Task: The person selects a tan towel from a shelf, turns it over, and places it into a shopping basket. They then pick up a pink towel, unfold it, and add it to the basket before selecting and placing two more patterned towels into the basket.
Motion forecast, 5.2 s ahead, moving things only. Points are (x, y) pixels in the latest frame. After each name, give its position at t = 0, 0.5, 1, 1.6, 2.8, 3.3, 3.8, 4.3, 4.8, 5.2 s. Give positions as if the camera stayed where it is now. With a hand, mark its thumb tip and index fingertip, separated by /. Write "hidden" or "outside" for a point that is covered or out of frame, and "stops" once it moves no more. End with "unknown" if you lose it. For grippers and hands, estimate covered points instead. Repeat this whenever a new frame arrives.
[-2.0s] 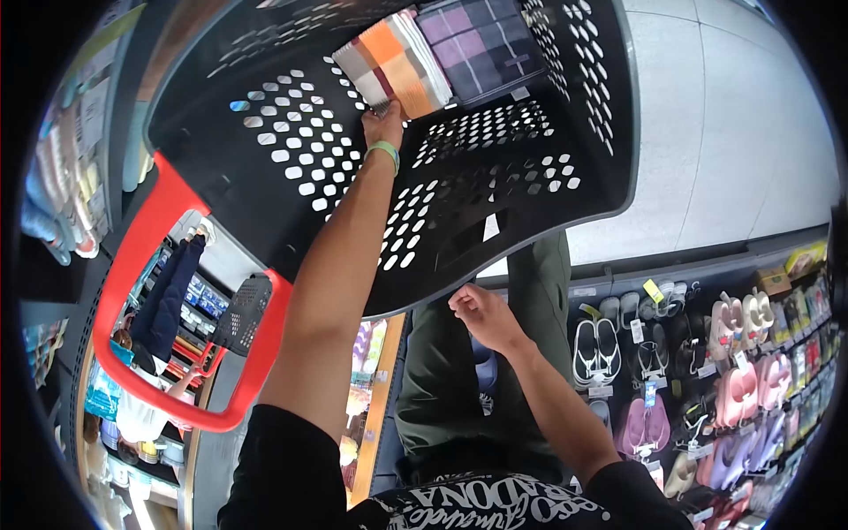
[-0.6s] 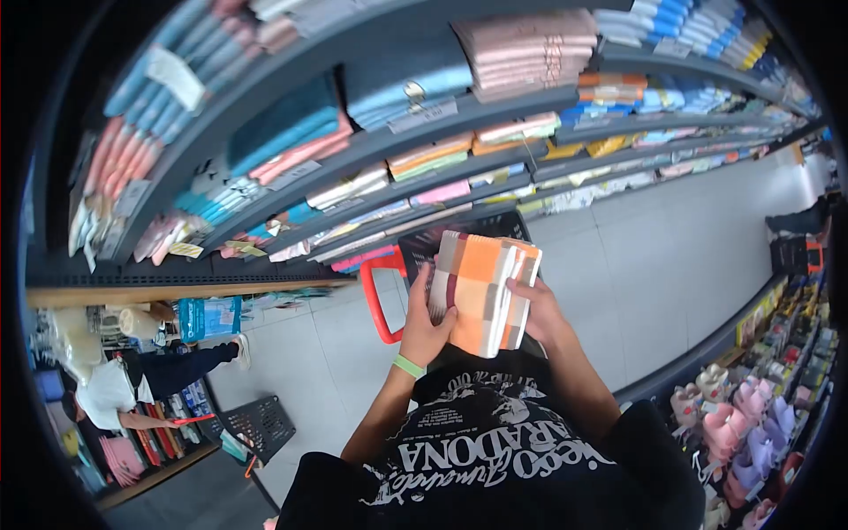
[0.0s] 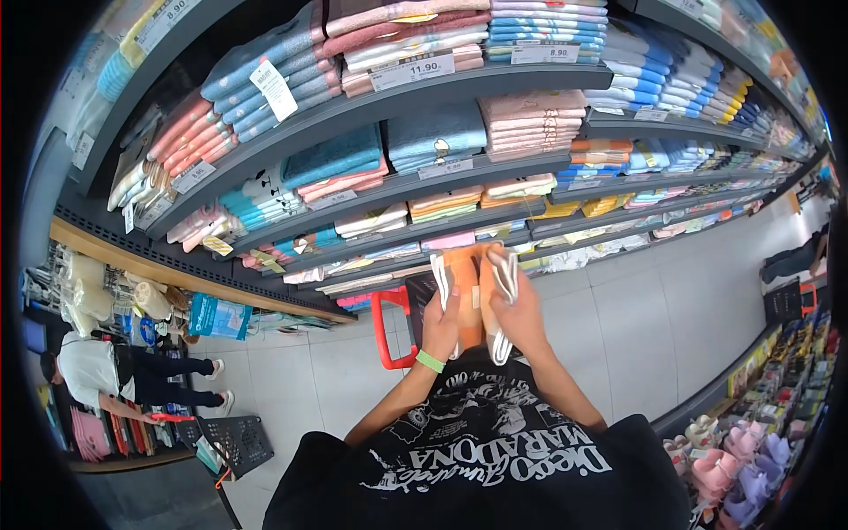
orange plaid towel: (472, 294) (478, 297) (549, 341) (687, 322) (676, 217) (657, 173) (638, 149) (615, 154) stops
left hand: (458, 292)/(461, 285) (479, 318)/(471, 292) (533, 332)/(535, 316) (638, 313)/(634, 308) (648, 191)/(658, 200) (639, 151)/(628, 146) (607, 132)/(593, 128) (590, 139)/(579, 133) (600, 138)/(587, 131) (599, 143)/(587, 132)
right hand: (500, 291)/(502, 260) (480, 333)/(488, 286) (582, 352)/(588, 318) (691, 320)/(691, 307) (675, 192)/(659, 191) (660, 126)/(640, 128) (652, 126)/(639, 131) (609, 107)/(602, 105) (623, 134)/(619, 128) (629, 132)/(623, 132)

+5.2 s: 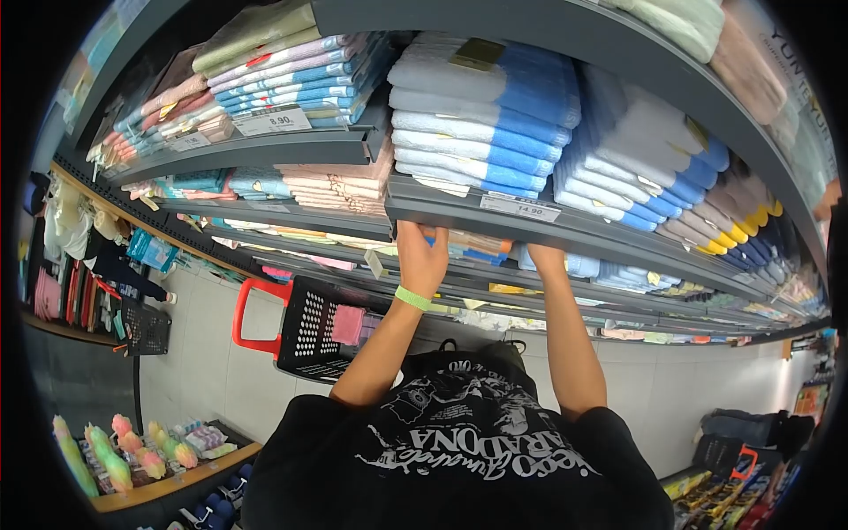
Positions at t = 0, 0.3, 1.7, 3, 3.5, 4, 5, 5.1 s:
orange plaid towel: (478, 242) (468, 227) stops
purple and grey plaid towel: (370, 329) (370, 329) (370, 329) (370, 329) (375, 334) (368, 335) (283, 382) (289, 390)
left hand: (444, 224)/(429, 206) (441, 255)/(418, 223) (377, 427)/(377, 423) (355, 361)/(357, 357) (369, 347)/(359, 343) (369, 347)/(365, 347) (252, 392)/(261, 372) (263, 394)/(266, 373)
right hand: (529, 219)/(528, 215) (528, 237)/(529, 231) (480, 442)/(476, 439) (374, 367)/(374, 368) (381, 352)/(381, 353) (377, 359)/(378, 360) (289, 391)/(298, 375) (295, 401)/(303, 385)

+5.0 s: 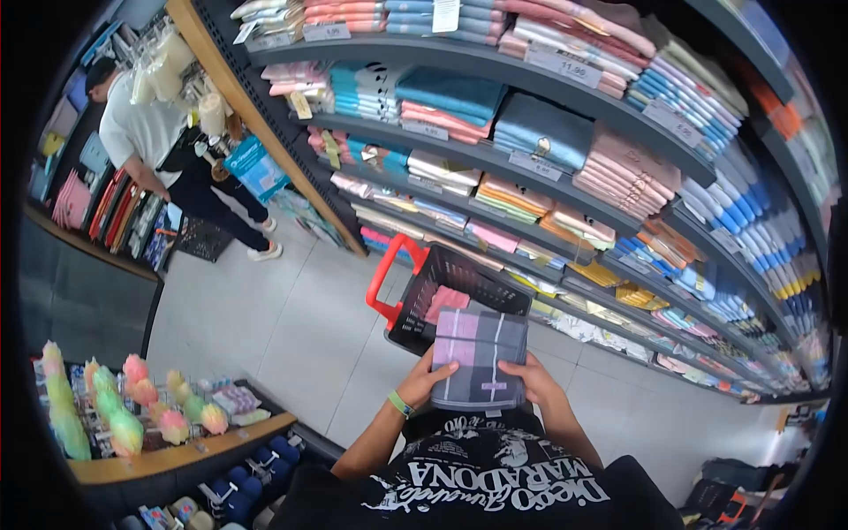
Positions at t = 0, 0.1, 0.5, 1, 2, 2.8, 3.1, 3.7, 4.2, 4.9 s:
purple and grey plaid towel: (478, 355) (480, 364) (507, 381) (624, 441) (731, 421) (772, 368) (774, 357) hidden hidden (773, 348)
left hand: (457, 364)/(455, 341) (463, 367)/(460, 343) (499, 386)/(496, 364) (631, 456)/(636, 428) (764, 367)/(757, 389) (785, 360)/(783, 351) (785, 352)/(783, 348) (774, 347)/(774, 345) (779, 350)/(777, 350) (752, 396)/(752, 383)
right hand: (499, 365)/(497, 347) (498, 376)/(496, 359) (530, 422)/(527, 385) (631, 470)/(636, 449) (742, 433)/(743, 421) (780, 379)/(776, 369) (784, 354)/(785, 347) (782, 344)/(781, 342) (782, 339)/(782, 332) (779, 351)/(783, 345)

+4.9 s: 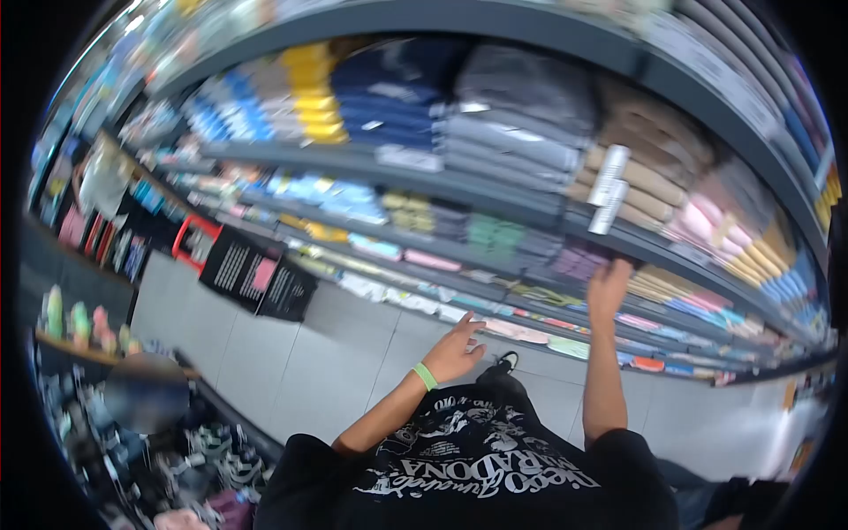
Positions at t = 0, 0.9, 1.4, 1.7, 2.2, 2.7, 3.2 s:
left hand: (483, 348)/(484, 324) (271, 343)/(273, 336) (286, 401)/(291, 401) (254, 369)/(259, 368) (221, 323)/(226, 322) (247, 295)/(250, 292) (273, 298)/(276, 303)
right hand: (605, 266)/(615, 252) (385, 329)/(387, 330) (316, 296)/(319, 300) (337, 310)/(341, 313) (250, 280)/(253, 280) (254, 276)/(255, 278) (289, 281)/(298, 274)

